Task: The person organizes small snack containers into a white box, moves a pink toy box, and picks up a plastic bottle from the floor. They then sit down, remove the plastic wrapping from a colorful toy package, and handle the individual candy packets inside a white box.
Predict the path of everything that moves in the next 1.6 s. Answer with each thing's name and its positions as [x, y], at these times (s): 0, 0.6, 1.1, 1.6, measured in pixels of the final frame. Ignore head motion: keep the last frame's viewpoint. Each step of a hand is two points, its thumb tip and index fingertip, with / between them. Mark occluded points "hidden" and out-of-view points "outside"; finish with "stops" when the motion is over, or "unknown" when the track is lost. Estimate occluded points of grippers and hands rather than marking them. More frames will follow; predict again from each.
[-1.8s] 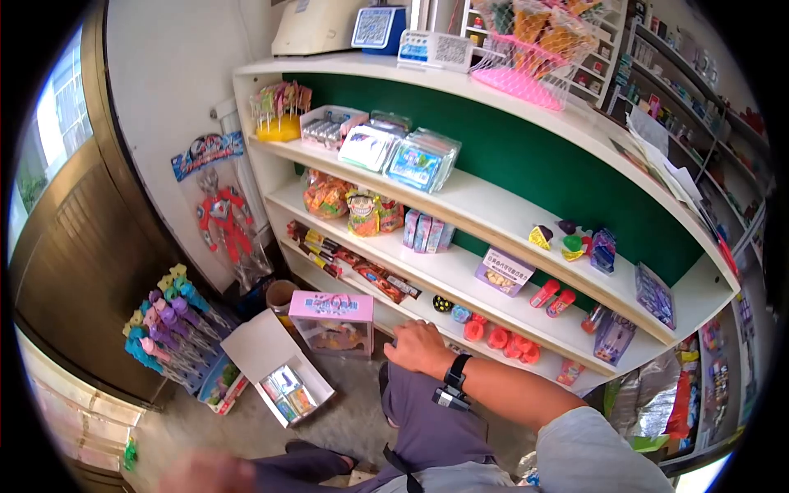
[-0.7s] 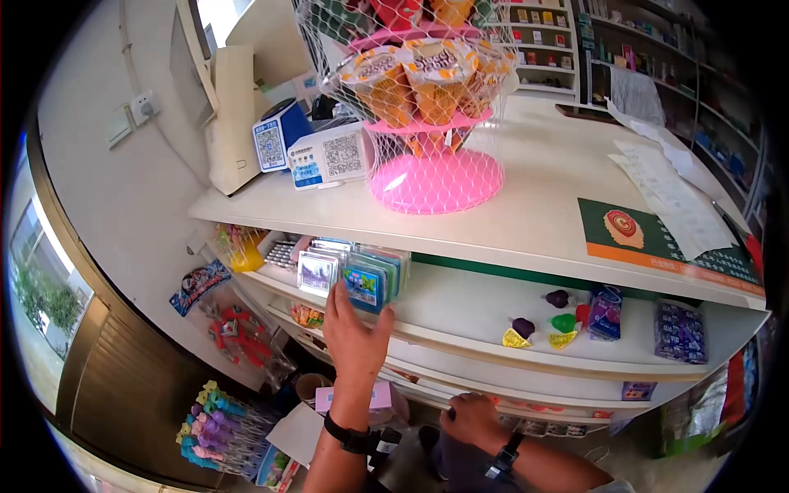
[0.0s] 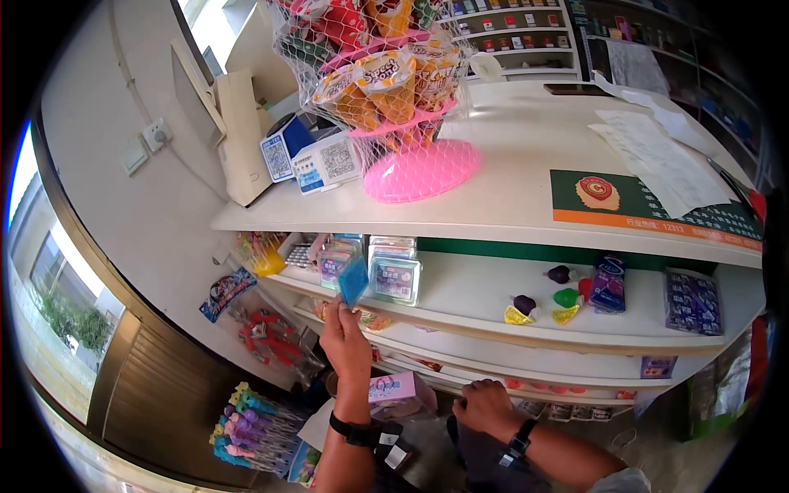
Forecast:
blue card candy case: [353, 281] [334, 286] [380, 281] [380, 277]
left hand: [344, 306]/[343, 296] [320, 315]/[330, 303] [398, 312]/[387, 311] [407, 295]/[385, 296]

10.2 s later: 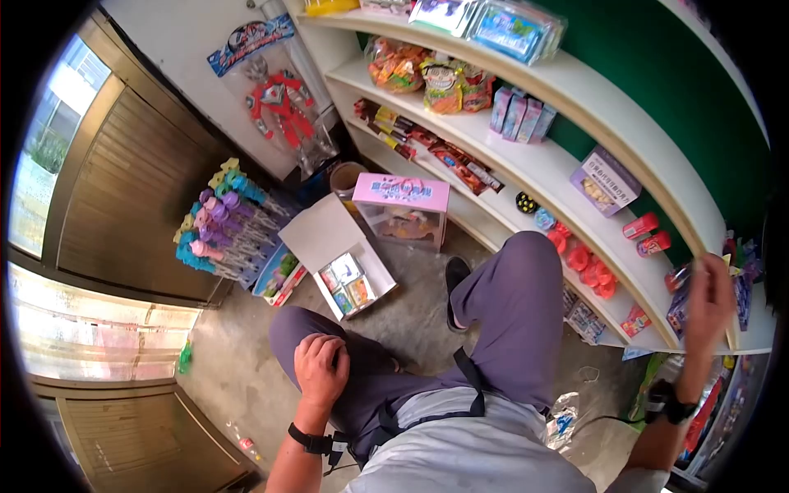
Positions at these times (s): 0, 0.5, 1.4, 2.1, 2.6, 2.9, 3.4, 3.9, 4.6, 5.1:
pink toy box with clear window: [402, 210] [402, 210] [400, 206] [412, 212] [312, 172] [184, 172] [168, 183] stops
left hand: [342, 349]/[342, 343] [310, 395]/[306, 391] [309, 432]/[305, 428] [261, 386]/[263, 381] [237, 409]/[236, 405] [195, 468]/[204, 468] outside outside outside unknown
right hand: [701, 267]/[702, 258] [489, 242]/[494, 224] [419, 215]/[417, 179] [389, 205]/[382, 168] [220, 141]/[222, 97] [102, 141]/[97, 126] [105, 146]/[102, 149] [104, 199]/[96, 195] outside outside

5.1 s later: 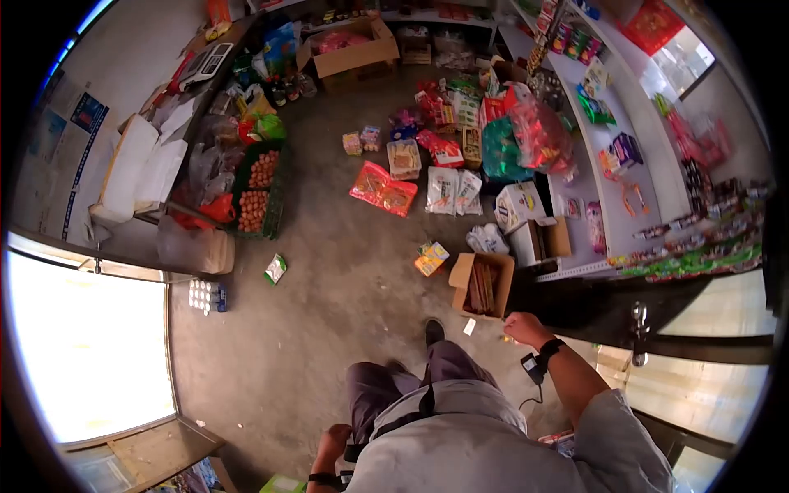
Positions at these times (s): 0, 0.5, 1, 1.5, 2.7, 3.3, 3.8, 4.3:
left hand: [348, 429]/[351, 430] [248, 322]/[253, 320] [253, 247]/[255, 249] [231, 204]/[235, 205] [354, 53]/[361, 53] [313, 49]/[309, 53] [309, 43]/[307, 47] [304, 50]/[299, 55]
right hand: [503, 330]/[508, 328] [433, 358]/[442, 361] [387, 314]/[399, 318] [412, 205]/[422, 210] [428, 96]/[436, 102] [272, 118]/[264, 131] [276, 75]/[264, 80] [455, 47]/[452, 53]

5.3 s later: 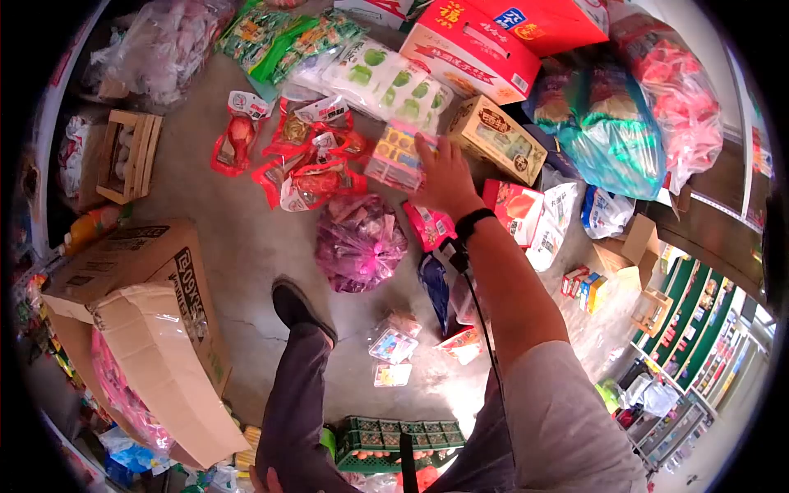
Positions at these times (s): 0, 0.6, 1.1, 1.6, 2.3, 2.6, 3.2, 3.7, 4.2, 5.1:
pink and yellow candy package: [399, 158] [630, 397] [652, 487] [673, 472] [698, 416] [708, 399] [714, 376] [716, 362] [712, 361] [707, 365]
left hand: [320, 491]/[269, 467] outside [669, 472]/[657, 478] [690, 455]/[680, 464] [709, 409]/[703, 412] [716, 394]/[710, 398] [722, 368]/[717, 373] [719, 356]/[714, 357] [719, 351]/[713, 353] [713, 358]/[709, 358]
right hand: [412, 193]/[421, 134] [670, 443]/[671, 380] outside/[654, 489] outside/[680, 491] [698, 435]/[699, 431] [709, 417]/[709, 413] [717, 393]/[715, 390] [715, 382]/[716, 378] [714, 380]/[713, 377] [712, 379]/[709, 380]

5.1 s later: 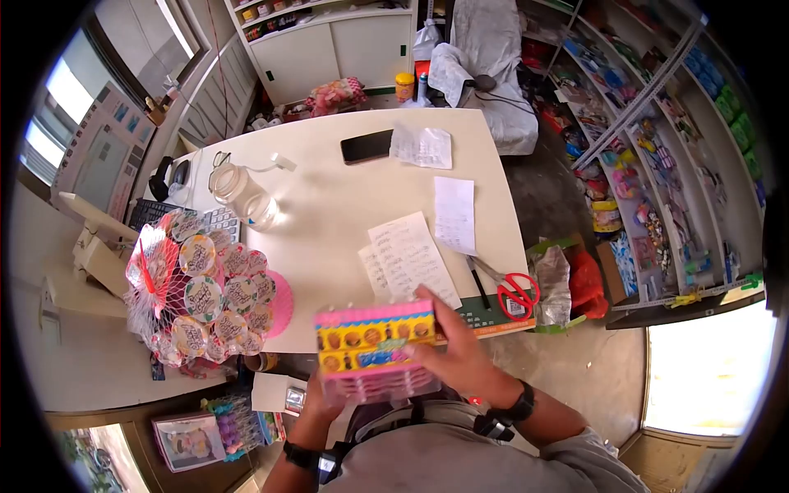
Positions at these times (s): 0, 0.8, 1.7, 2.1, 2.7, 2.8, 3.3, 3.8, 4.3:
pink and yellow candy package: [376, 350] [408, 319] [412, 321] [407, 340] [383, 342] [387, 341] [398, 347] [415, 326] [412, 327]
left hand: [333, 354]/[349, 346] [385, 352]/[353, 313] [378, 364]/[360, 336] [357, 370]/[347, 343] [324, 382]/[318, 355] [324, 381]/[318, 355] [347, 381]/[342, 364] [349, 357]/[345, 342] [340, 355]/[337, 339]
right hand: [409, 347]/[423, 291] [463, 339]/[459, 301] [467, 350]/[463, 327] [465, 331]/[458, 293] [442, 368]/[443, 333] [440, 379]/[442, 345] [437, 347]/[440, 333] [455, 320]/[455, 312] [463, 317]/[459, 310]

